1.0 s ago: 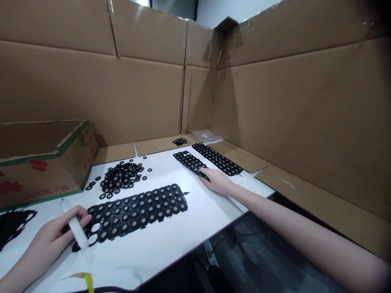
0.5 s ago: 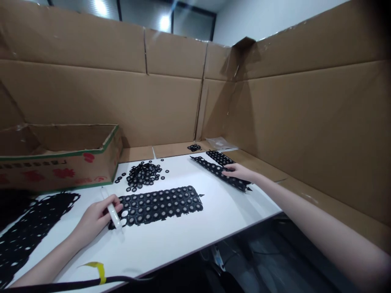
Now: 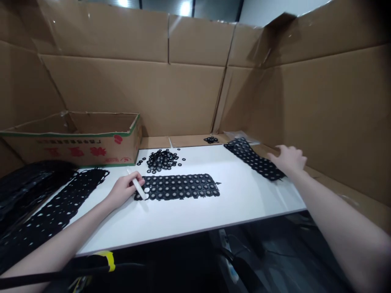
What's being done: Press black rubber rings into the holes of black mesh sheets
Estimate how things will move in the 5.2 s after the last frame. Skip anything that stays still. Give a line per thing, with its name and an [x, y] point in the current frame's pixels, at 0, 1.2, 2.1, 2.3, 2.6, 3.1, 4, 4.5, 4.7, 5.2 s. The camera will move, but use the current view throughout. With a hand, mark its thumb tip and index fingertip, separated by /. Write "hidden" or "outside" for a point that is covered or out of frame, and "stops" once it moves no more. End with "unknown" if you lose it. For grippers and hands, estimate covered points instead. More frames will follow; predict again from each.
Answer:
white pen-shaped tool: [137, 186] [124, 180] [108, 164] [124, 176] [125, 178] [130, 177] [135, 173] [134, 183] [133, 181] [165, 172]
black perforated rubber sheet with torn holes: [177, 186] [178, 187] [172, 205] [176, 212] [168, 205] [165, 196] [146, 191] [158, 190] [154, 195] [157, 194]
left hand: [144, 181]/[139, 185] [144, 180]/[136, 175] [148, 166]/[130, 154] [151, 175]/[140, 167] [146, 175]/[137, 170] [149, 174]/[140, 170] [147, 177]/[139, 174] [149, 176]/[142, 177] [149, 174]/[143, 177] [179, 162]/[181, 180]

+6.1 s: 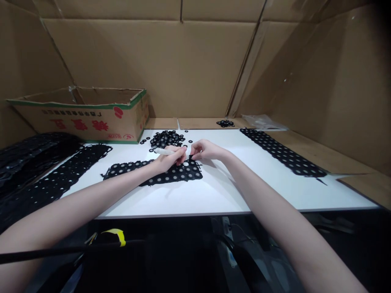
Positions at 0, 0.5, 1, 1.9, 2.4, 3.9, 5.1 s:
white pen-shaped tool: [170, 153] [174, 155] [170, 152] [171, 155] [173, 157] [173, 163] [174, 160]
left hand: [187, 147]/[182, 164] [189, 152]/[182, 167] [187, 148]/[183, 164] [189, 150]/[184, 168] [190, 152]/[182, 169] [193, 157]/[185, 175] [193, 157]/[184, 175]
right hand: [192, 160]/[194, 157] [192, 160]/[193, 157] [193, 166]/[195, 159] [195, 164]/[200, 157] [196, 164]/[199, 159] [201, 172]/[197, 163] [200, 173]/[195, 164]

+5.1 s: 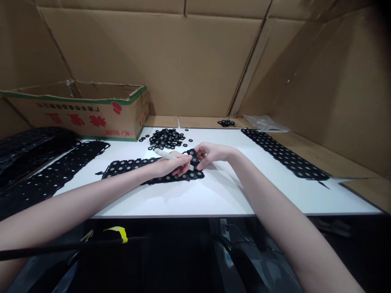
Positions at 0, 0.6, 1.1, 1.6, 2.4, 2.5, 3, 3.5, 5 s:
black perforated rubber sheet with torn holes: [154, 169] [153, 169] [154, 169] [154, 169] [154, 169] [154, 169] [152, 169] [152, 165] [158, 160]

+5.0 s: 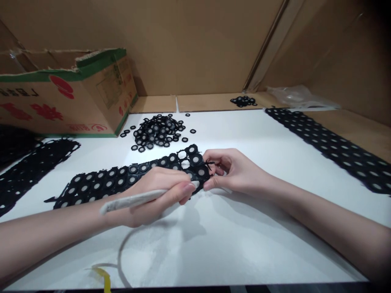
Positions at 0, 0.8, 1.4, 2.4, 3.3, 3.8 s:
white pen-shaped tool: [150, 196] [155, 189] [157, 178] [158, 182] stops
left hand: [191, 182]/[177, 207] [195, 180]/[177, 205] [194, 173]/[176, 203] [198, 180]/[174, 205] [197, 179]/[176, 207] [196, 177]/[178, 204]

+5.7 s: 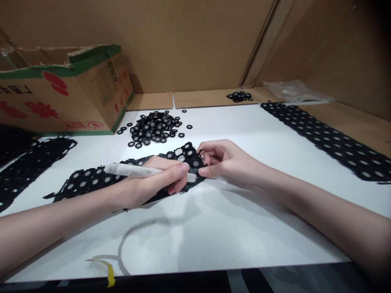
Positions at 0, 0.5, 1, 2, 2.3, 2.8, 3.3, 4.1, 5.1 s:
white pen-shaped tool: [150, 173] [153, 178] [134, 144] [135, 179] [135, 186] [139, 189] [134, 187] [129, 177] [139, 197]
black perforated rubber sheet with torn holes: [130, 181] [130, 180] [141, 191] [146, 182] stops
left hand: [188, 165]/[173, 195] [193, 173]/[172, 200] [165, 130]/[156, 165] [176, 174]/[176, 190] [176, 180]/[174, 199] [178, 184]/[173, 203] [174, 177]/[176, 198] [170, 181]/[169, 200] [176, 193]/[174, 211]
right hand: [198, 173]/[202, 164] [198, 174]/[202, 164] [208, 187]/[207, 175] [201, 183]/[202, 166] [203, 184]/[203, 168] [203, 184]/[201, 167] [199, 194]/[199, 167] [201, 194]/[196, 163] [203, 196]/[193, 162]

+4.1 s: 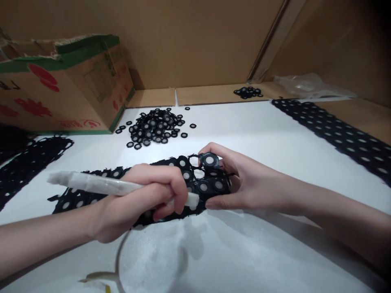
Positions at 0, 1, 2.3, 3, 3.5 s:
white pen-shaped tool: [123, 188] [136, 211] [131, 169] [130, 167] [134, 171]
black perforated rubber sheet with torn holes: [144, 190] [143, 190] [156, 199] stops
left hand: [171, 192]/[170, 217] [179, 206]/[175, 229] [166, 172]/[169, 190] [165, 164]/[170, 181] [167, 166]/[173, 181]
right hand: [207, 206]/[201, 169] [209, 208]/[197, 167] [215, 207]/[209, 177] [192, 170]/[193, 166] [198, 168]/[198, 169]

